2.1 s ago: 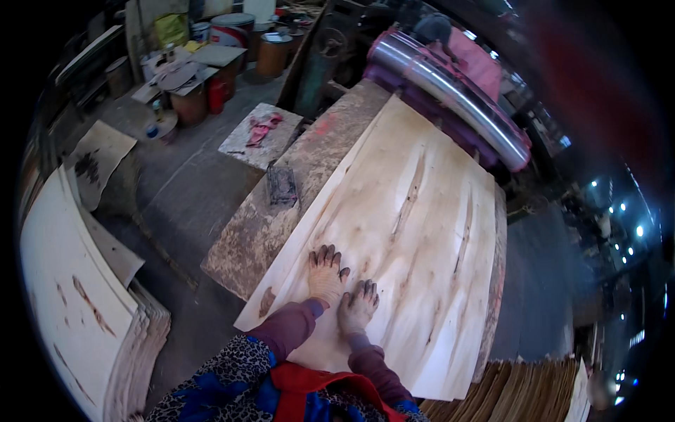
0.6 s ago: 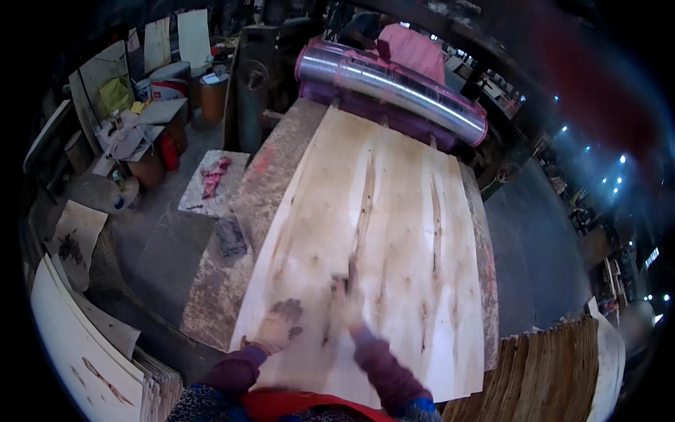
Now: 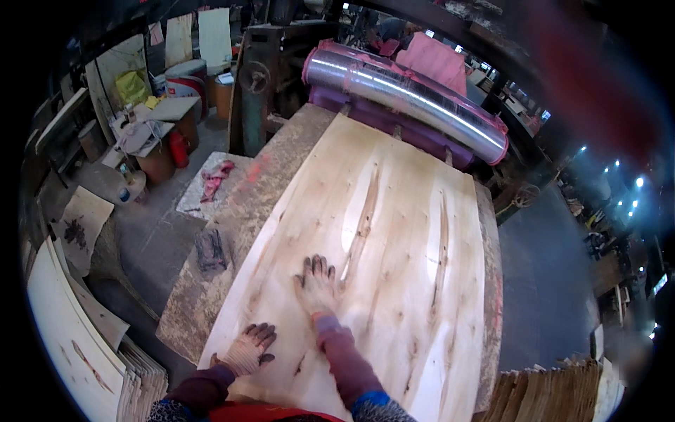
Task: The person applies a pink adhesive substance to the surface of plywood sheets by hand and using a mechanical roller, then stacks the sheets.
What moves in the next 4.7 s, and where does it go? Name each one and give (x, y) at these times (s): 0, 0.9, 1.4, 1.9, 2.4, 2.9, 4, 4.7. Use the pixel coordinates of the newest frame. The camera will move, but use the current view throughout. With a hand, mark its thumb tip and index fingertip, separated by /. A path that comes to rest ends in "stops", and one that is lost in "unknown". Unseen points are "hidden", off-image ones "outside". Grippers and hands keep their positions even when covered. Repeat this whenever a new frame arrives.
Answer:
left hand: (271, 357)/(273, 335) (279, 359)/(282, 340) (206, 401)/(212, 395) (172, 366)/(178, 357) (169, 326)/(179, 321) (163, 267)/(173, 267) (304, 152)/(312, 140) (303, 151)/(308, 140)
right hand: (300, 277)/(311, 259) (280, 287)/(303, 278) (292, 292)/(315, 282) (293, 288)/(316, 278) (299, 302)/(320, 290) (295, 304)/(311, 294) (341, 210)/(362, 208) (343, 210)/(365, 209)

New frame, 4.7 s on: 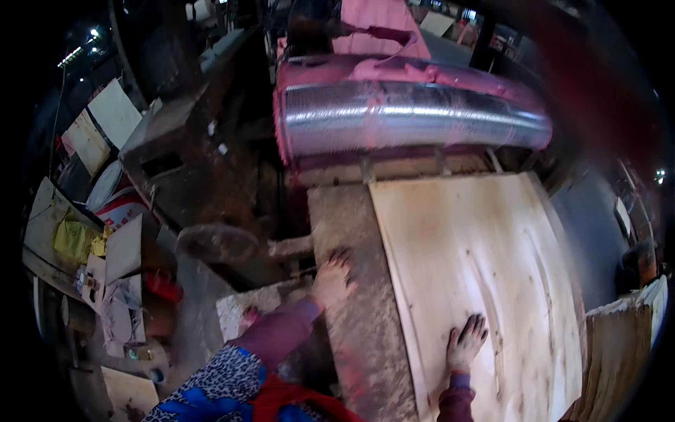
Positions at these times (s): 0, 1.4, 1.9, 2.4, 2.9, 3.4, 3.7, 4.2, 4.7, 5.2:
translucent white plastic bag: hidden (353, 392) (292, 411) (391, 359) (465, 274) (502, 276) (506, 281) (499, 275) (451, 282) (464, 281)
left hand: (357, 283)/(350, 260) (230, 391)/(232, 386) (277, 419)/(288, 392) (351, 315)/(359, 303) (393, 259)/(399, 242) (462, 291)/(467, 265) (480, 261)/(471, 254) (484, 244)/(484, 247) (426, 219)/(426, 221) (454, 293)/(453, 267)
right hand: (456, 332)/(477, 316) (364, 392)/(378, 388) (316, 421)/(314, 406) (489, 354)/(476, 342) (522, 291)/(520, 288) (553, 271)/(547, 265) (560, 292)/(567, 286) (489, 281)/(497, 268) (482, 341)/(492, 326) (482, 274)/(484, 269)

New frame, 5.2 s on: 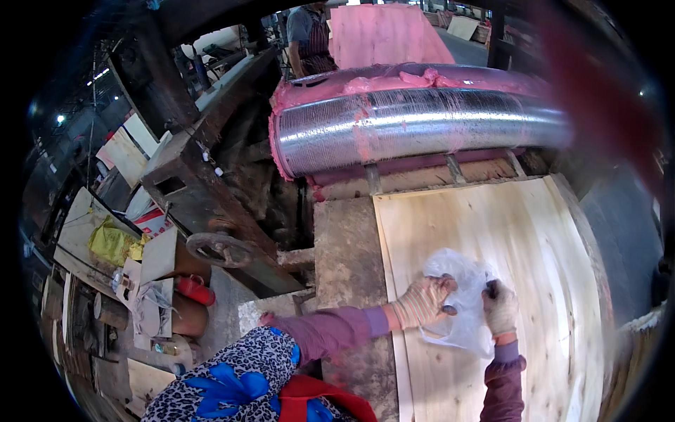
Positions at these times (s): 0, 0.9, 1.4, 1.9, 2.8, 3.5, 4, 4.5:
translucent white plastic bag: (462, 301) (475, 289) (468, 284) (466, 294) stops
pink-stained rubber glove: (268, 318) (268, 318) (268, 318) (268, 318) (268, 318) (263, 325) (252, 340) (309, 296)
left hand: (449, 313)/(450, 285) (456, 317)/(465, 301) (417, 302)/(435, 275) (404, 288)/(413, 253) (247, 347)/(243, 339) (256, 338)/(252, 332) (250, 337)/(253, 326) (297, 302)/(307, 292)
right hand: (486, 293)/(489, 287) (493, 306)/(494, 298) (498, 293)/(510, 267) (525, 284)/(539, 261) (315, 397)/(311, 387) (275, 368)/(290, 366) (279, 337)/(279, 335) (295, 314)/(322, 291)

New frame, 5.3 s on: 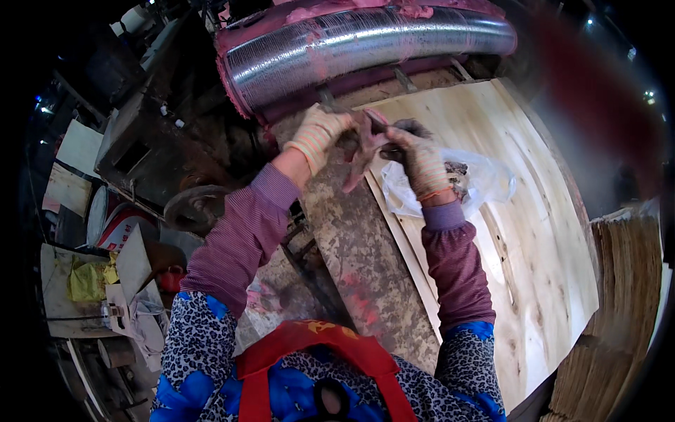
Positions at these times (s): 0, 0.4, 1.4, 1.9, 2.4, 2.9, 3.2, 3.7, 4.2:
pink-stained rubber glove: (365, 146) (377, 136) (351, 183) (351, 176) (371, 153) (363, 154) (363, 139) (387, 126) hidden
dirty beige knit work glove: hidden (421, 171) (321, 212) stops
left hand: (367, 112)/(353, 115) (371, 121)/(375, 128) (341, 150)/(325, 147) (354, 163)/(347, 162) (369, 189)/(371, 186) (394, 195)/(399, 182) (388, 189)/(395, 175) (397, 185)/(406, 177) (320, 167)/(305, 147)
right hand: (393, 130)/(392, 130) (447, 142)/(404, 129) (432, 283)/(422, 273) (361, 173)/(357, 172) (413, 147)/(383, 140) (386, 147)/(365, 135) (374, 114)/(341, 113) (417, 96)/(384, 78) (432, 31)/(445, 30)

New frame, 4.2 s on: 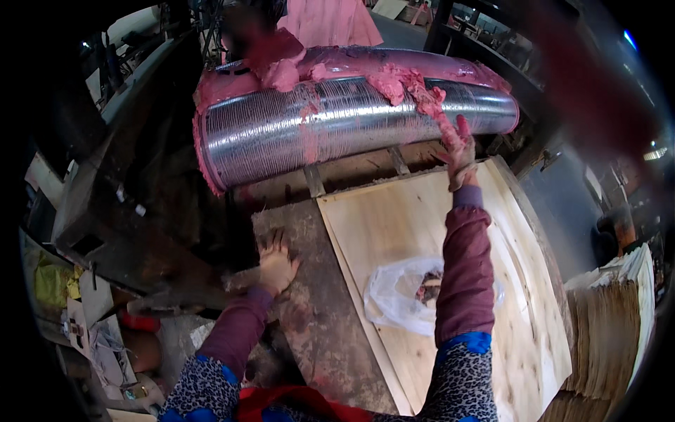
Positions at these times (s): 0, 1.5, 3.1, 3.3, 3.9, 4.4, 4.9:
translucent white plastic bag: (413, 294) (413, 294) (424, 303) (425, 300) (422, 302) (412, 300) (412, 300)
lump of pink adhesive: (403, 87) (409, 83) (425, 300) (410, 294) (422, 301) (418, 306) (418, 306)
left hand: (299, 257)/(285, 233) (305, 263)/(294, 240) (393, 331)/(393, 327) (391, 336)/(391, 332) (403, 283)/(397, 264) (371, 252)/(369, 237) (309, 262)/(294, 239)
right hand: (448, 124)/(458, 118) (420, 87)/(420, 84) (442, 312)/(442, 281) (426, 299)/(420, 275) (442, 315)/(430, 282) (463, 279)/(450, 254) (406, 62)/(390, 54)

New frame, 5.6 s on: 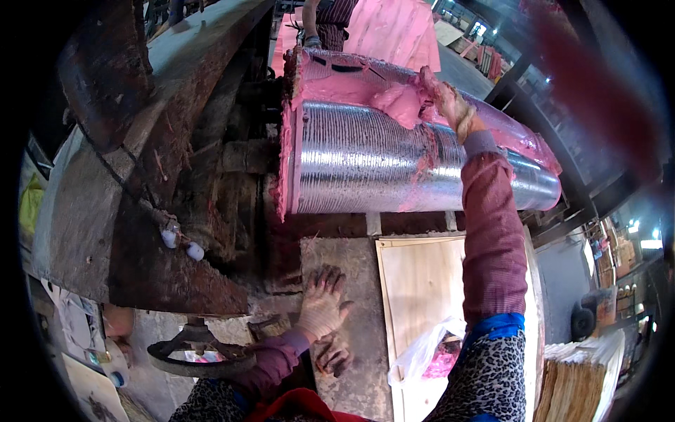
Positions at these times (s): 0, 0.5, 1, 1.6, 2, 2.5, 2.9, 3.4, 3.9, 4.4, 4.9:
translucent white plastic bag: (430, 356) (430, 356) (430, 356) (430, 356) (430, 356) (430, 356) (441, 358) (450, 359) (446, 362) (447, 363) (452, 365)
lump of pink adhesive: (401, 103) (400, 105) (424, 132) (446, 121) (490, 75) (533, 293) (462, 353) (439, 331) (448, 340) (439, 342) (439, 342)
left hand: (353, 306)/(344, 278) (354, 306)/(344, 278) (355, 305)/(346, 278) (353, 304)/(345, 278) (352, 305)/(342, 279) (348, 294)/(336, 270) (440, 324)/(428, 310) (444, 308)/(436, 306) (443, 312)/(436, 308) (434, 314)/(429, 311) (350, 299)/(349, 280)
right hand: (433, 76)/(423, 76) (390, 75)/(400, 72) (437, 149)/(433, 117) (448, 131)/(453, 105) (483, 99)/(481, 83) (552, 312)/(539, 294) (476, 365)/(470, 353) (453, 367)/(456, 341) (466, 373)/(475, 344) (488, 360)/(480, 342) (548, 309)/(537, 293)

